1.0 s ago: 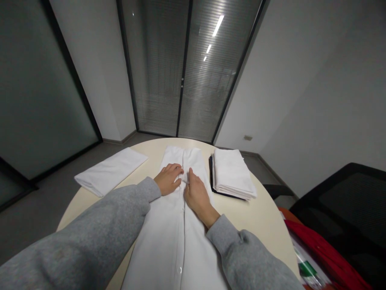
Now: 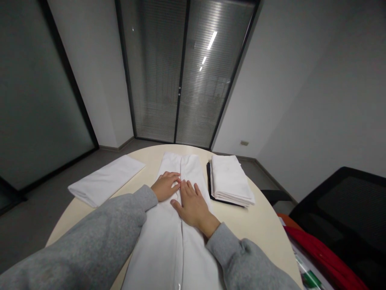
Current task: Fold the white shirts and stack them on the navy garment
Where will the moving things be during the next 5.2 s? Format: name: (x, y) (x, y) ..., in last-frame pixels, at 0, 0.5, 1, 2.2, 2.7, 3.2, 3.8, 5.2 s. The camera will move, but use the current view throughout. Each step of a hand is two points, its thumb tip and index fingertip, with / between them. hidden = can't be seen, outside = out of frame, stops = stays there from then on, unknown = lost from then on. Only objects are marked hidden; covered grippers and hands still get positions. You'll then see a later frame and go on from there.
white button-up shirt: (174, 219) (174, 220) (174, 220) (174, 220) (179, 193) (181, 187) (178, 201) (175, 230)
left hand: (180, 184)/(181, 182) (177, 190)/(183, 179) (176, 190)/(183, 182) (171, 159)/(169, 155) (170, 157)/(171, 148) (176, 156)/(177, 150) (171, 161)/(172, 157) (189, 185)/(192, 175)
right hand: (173, 201)/(181, 183) (172, 201)/(181, 183) (174, 201)/(180, 182) (166, 202)/(176, 187) (190, 158)/(192, 154) (193, 153)/(195, 152) (202, 164)/(198, 160) (169, 238)/(176, 205)

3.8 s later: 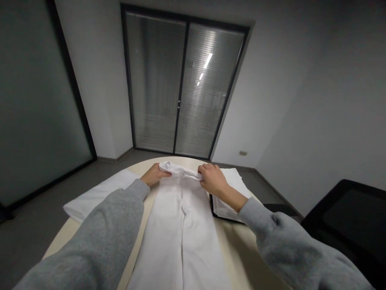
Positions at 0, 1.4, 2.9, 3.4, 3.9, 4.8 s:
white button-up shirt: (180, 222) outside stops
left hand: (172, 176)/(173, 171) (190, 201)/(192, 191) (191, 181)/(190, 174) (197, 220)/(199, 203) (193, 243)/(199, 219) outside/(152, 267)
right hand: (203, 179)/(199, 175) (170, 266)/(178, 226) unknown

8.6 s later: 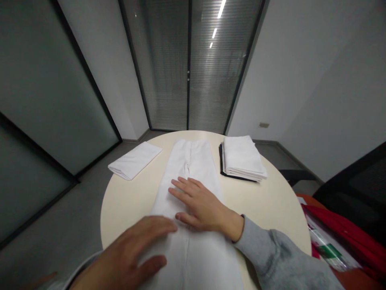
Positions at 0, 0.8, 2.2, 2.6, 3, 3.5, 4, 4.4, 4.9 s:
white button-up shirt: (187, 206) (187, 206) (190, 225) (183, 216) (186, 171) (184, 170) (182, 159) (181, 161) (178, 160)
right hand: (181, 216)/(173, 192) (175, 225)/(169, 203) unknown

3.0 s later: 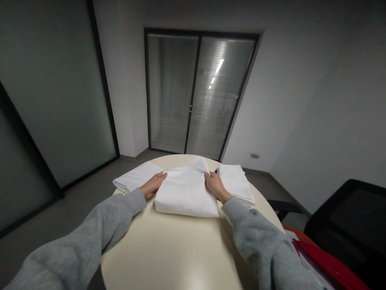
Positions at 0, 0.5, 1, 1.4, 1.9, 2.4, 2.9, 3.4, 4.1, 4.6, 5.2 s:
white button-up shirt: (186, 191) (184, 190) (184, 180) (181, 182) (179, 181) (179, 186) (181, 186) (197, 186) (195, 185) (195, 185) (183, 192)
left hand: (172, 175)/(174, 175) (175, 175)/(172, 163) (173, 162)/(171, 154) (167, 170)/(165, 162) (164, 169)/(165, 161) (169, 171)/(163, 162) (164, 168)/(163, 158) (200, 171)/(209, 174) (206, 173)/(209, 170) (174, 203)/(179, 191) (174, 215)/(180, 200)
right hand: (201, 174)/(203, 176) (205, 183)/(203, 177) (206, 177)/(202, 162) (198, 176)/(196, 168) (200, 181)/(202, 175) (201, 204)/(200, 192) (204, 219)/(206, 198) (207, 213)/(208, 202) (207, 214)/(201, 207) (208, 220)/(200, 214) (185, 216)/(184, 197)

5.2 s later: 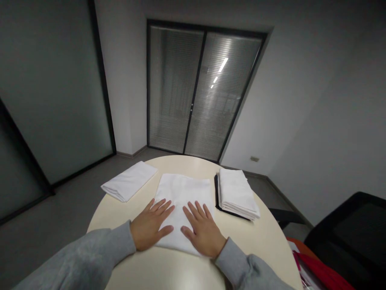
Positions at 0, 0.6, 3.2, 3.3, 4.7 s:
white button-up shirt: (182, 210) (171, 234) (173, 279) (174, 277) (181, 249)
left hand: (170, 228)/(177, 210) (156, 192)/(149, 175) (126, 287)/outside (137, 256)/(138, 255) (156, 230)/(152, 212)
right hand: (182, 231)/(182, 208) (196, 243)/(196, 223) unknown

